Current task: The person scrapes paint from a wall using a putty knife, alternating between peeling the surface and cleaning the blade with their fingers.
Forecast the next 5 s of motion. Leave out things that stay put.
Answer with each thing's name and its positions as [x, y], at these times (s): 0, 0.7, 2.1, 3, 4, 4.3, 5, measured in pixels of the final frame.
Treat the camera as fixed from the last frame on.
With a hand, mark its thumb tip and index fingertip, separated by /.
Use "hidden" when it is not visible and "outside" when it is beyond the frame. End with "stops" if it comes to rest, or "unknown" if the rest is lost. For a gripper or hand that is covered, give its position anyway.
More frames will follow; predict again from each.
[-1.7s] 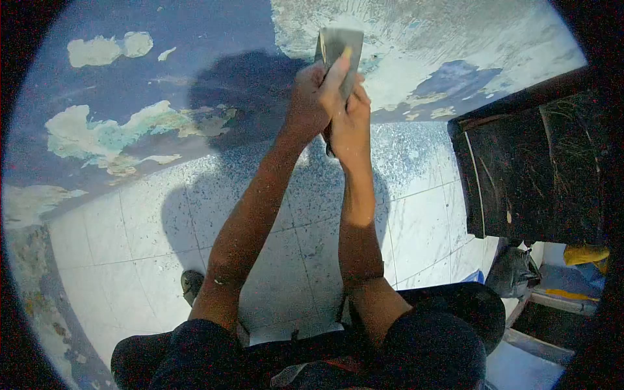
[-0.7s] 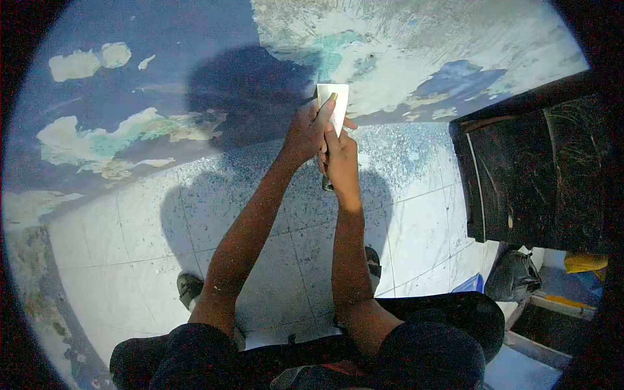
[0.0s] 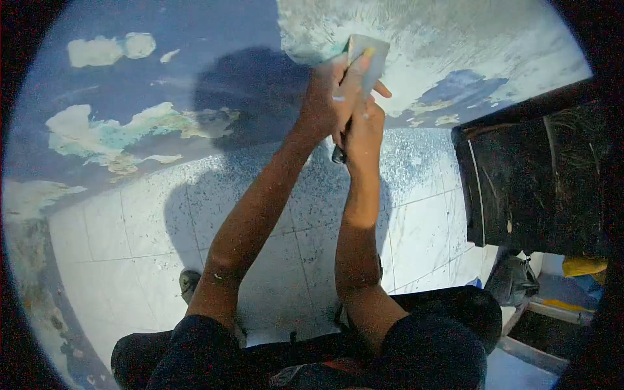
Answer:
metal putty knife with black handle: [357, 92] [344, 132] [362, 130] [387, 113] [357, 119] [378, 113] [354, 104]
left hand: [367, 59]/[372, 78] [347, 103]/[348, 120] [363, 105]/[370, 109] [375, 92]/[389, 98] [329, 94]/[346, 91] [361, 95]/[378, 97] [335, 91]/[360, 89]
right hand: [356, 88]/[341, 105] [340, 126]/[336, 149] [358, 127]/[353, 126] [376, 120]/[374, 115] [358, 122]/[359, 117] [376, 118]/[371, 104] [359, 115]/[357, 95]

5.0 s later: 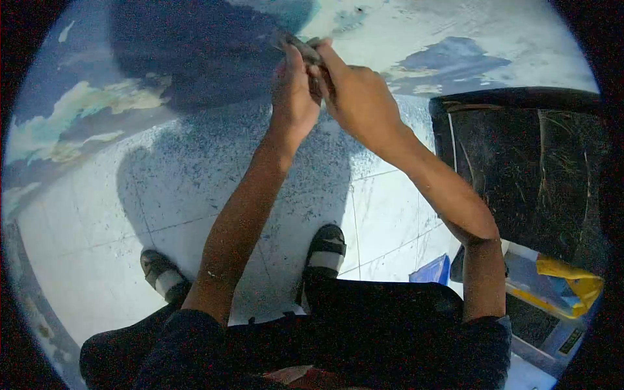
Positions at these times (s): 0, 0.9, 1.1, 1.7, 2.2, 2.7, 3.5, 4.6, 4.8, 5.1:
metal putty knife with black handle: [317, 60] [329, 57] [320, 56] [345, 57] [329, 57] [330, 60] [289, 60] [271, 63] [272, 62] [280, 75]
left hand: [293, 44]/[328, 43] [295, 39]/[327, 43] [298, 43]/[331, 45] [315, 38]/[346, 44] [311, 43]/[334, 48] [315, 58]/[314, 52] [264, 48]/[297, 55] [233, 47]/[287, 43] [248, 50]/[290, 50] [234, 51]/[271, 47]
right hand: [323, 75]/[322, 49] [322, 70]/[323, 43] [321, 75]/[322, 50] [339, 75]/[337, 47] [339, 80]/[327, 49] [325, 81]/[321, 48] [303, 85]/[296, 55] [287, 85]/[276, 48] [286, 83]/[277, 48] [278, 96]/[272, 69]

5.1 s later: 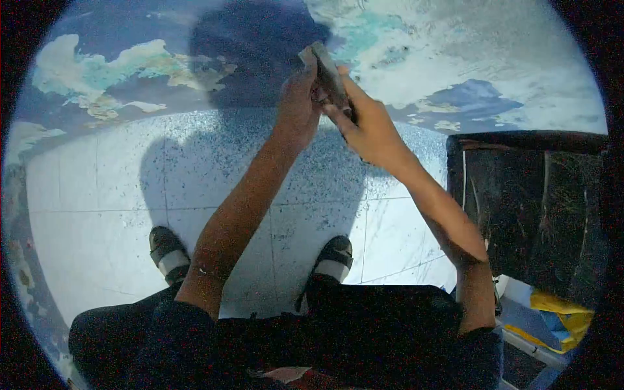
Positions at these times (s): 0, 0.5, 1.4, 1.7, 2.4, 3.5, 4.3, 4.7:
metal putty knife with black handle: [334, 88] [336, 70] [340, 101] [338, 80] [332, 104] [337, 102] [348, 44] [345, 98]
left hand: [302, 58]/[330, 63] [329, 50]/[333, 62] [344, 69]/[351, 77] [342, 48]/[348, 62] [338, 77]/[341, 83] [344, 68]/[341, 87] [359, 4]/[368, 24] [351, 65]/[353, 81]
right hand: [331, 105]/[328, 82] [332, 70]/[335, 55] [344, 85]/[334, 79] [343, 67]/[332, 61] [336, 92]/[323, 94] [343, 89]/[328, 88] [357, 28]/[337, 34] [345, 87]/[336, 82]

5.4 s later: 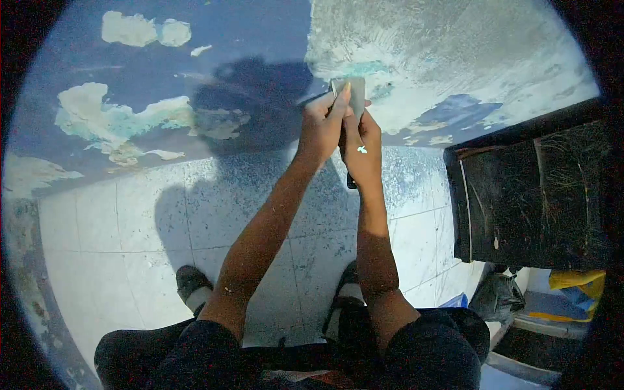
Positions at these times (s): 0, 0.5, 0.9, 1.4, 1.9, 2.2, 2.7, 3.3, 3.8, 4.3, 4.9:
metal putty knife with black handle: [349, 125] [351, 134] [346, 134] [339, 99] [350, 125] [347, 126] [340, 137] [339, 130] [325, 131] [323, 126] [336, 138]
left hand: [349, 91]/[354, 111] [345, 100]/[356, 116] [344, 99]/[354, 113] [326, 97]/[330, 94] [329, 132]/[334, 133] [336, 103]/[352, 112] [335, 107]/[346, 116] [335, 98]/[345, 106] [319, 94]/[320, 105] [312, 103]/[319, 108] [334, 106]/[336, 119]
right hand: [349, 111]/[340, 114] [347, 121]/[340, 122] [344, 120]/[335, 123] [337, 119]/[337, 106] [349, 130]/[351, 137] [344, 126]/[343, 124] [335, 130]/[337, 126] [333, 122]/[334, 116] [317, 116]/[315, 110] [316, 124]/[312, 120] [330, 128]/[324, 125]

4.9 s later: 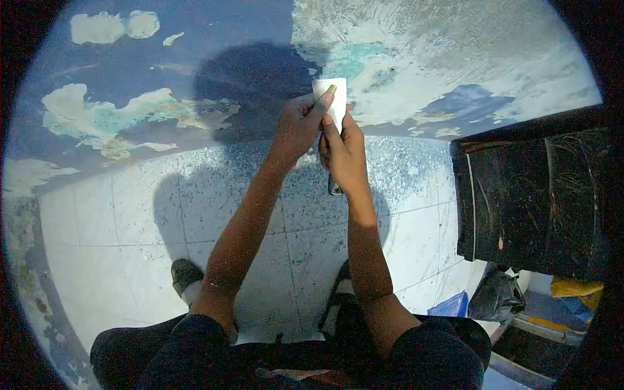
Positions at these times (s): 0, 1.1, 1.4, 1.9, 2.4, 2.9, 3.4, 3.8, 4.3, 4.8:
metal putty knife with black handle: [332, 129] [332, 126] [331, 127] [332, 125] [336, 122] [346, 119] [341, 109] [348, 108] [354, 112] [348, 114]
left hand: [329, 93]/[333, 107] [336, 92]/[330, 111] [333, 94]/[325, 115] [335, 87]/[337, 105] [335, 83]/[343, 96] [342, 82]/[359, 94] [327, 78]/[353, 86] [330, 79]/[359, 90] [339, 79]/[367, 94] [335, 81]/[359, 90]
right hand: [326, 117]/[320, 114] [326, 113]/[320, 112] [325, 114]/[319, 114] [327, 113]/[326, 105] [328, 109]/[331, 102] [336, 108]/[336, 105] [332, 105]/[337, 96] [335, 108]/[340, 103] [340, 110]/[348, 106] [334, 108]/[341, 106]

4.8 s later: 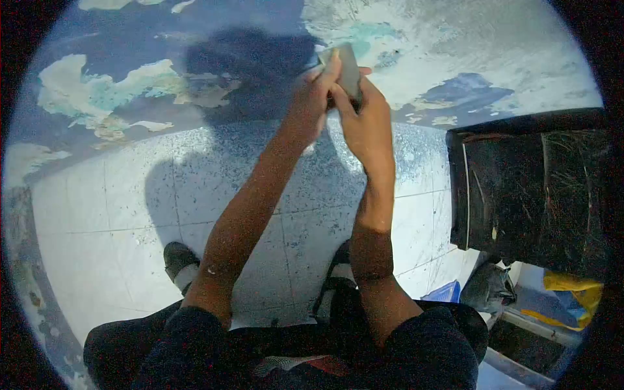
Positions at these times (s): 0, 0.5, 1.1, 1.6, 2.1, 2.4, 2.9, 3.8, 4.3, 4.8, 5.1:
metal putty knife with black handle: [351, 92] [351, 93] [355, 89] [250, 82] [365, 91] [359, 90] [347, 75] [347, 87] [285, 45] [333, 97] [330, 90]
left hand: [341, 58]/[362, 70] [331, 54]/[359, 69] [340, 52]/[364, 62] [224, 47]/[250, 45] [354, 62]/[369, 76] [345, 61]/[362, 75] [336, 48]/[356, 67] [343, 63]/[347, 79] [268, 19]/[298, 35] [335, 66]/[336, 85] [334, 58]/[336, 68]
right hand: [338, 85]/[345, 85] [336, 86]/[342, 87] [341, 81]/[345, 76] [251, 101]/[252, 82] [360, 90]/[353, 98] [354, 92]/[350, 95] [339, 79]/[337, 82] [341, 88]/[338, 96] [282, 61]/[283, 49] [332, 89]/[320, 107] [328, 80]/[314, 101]

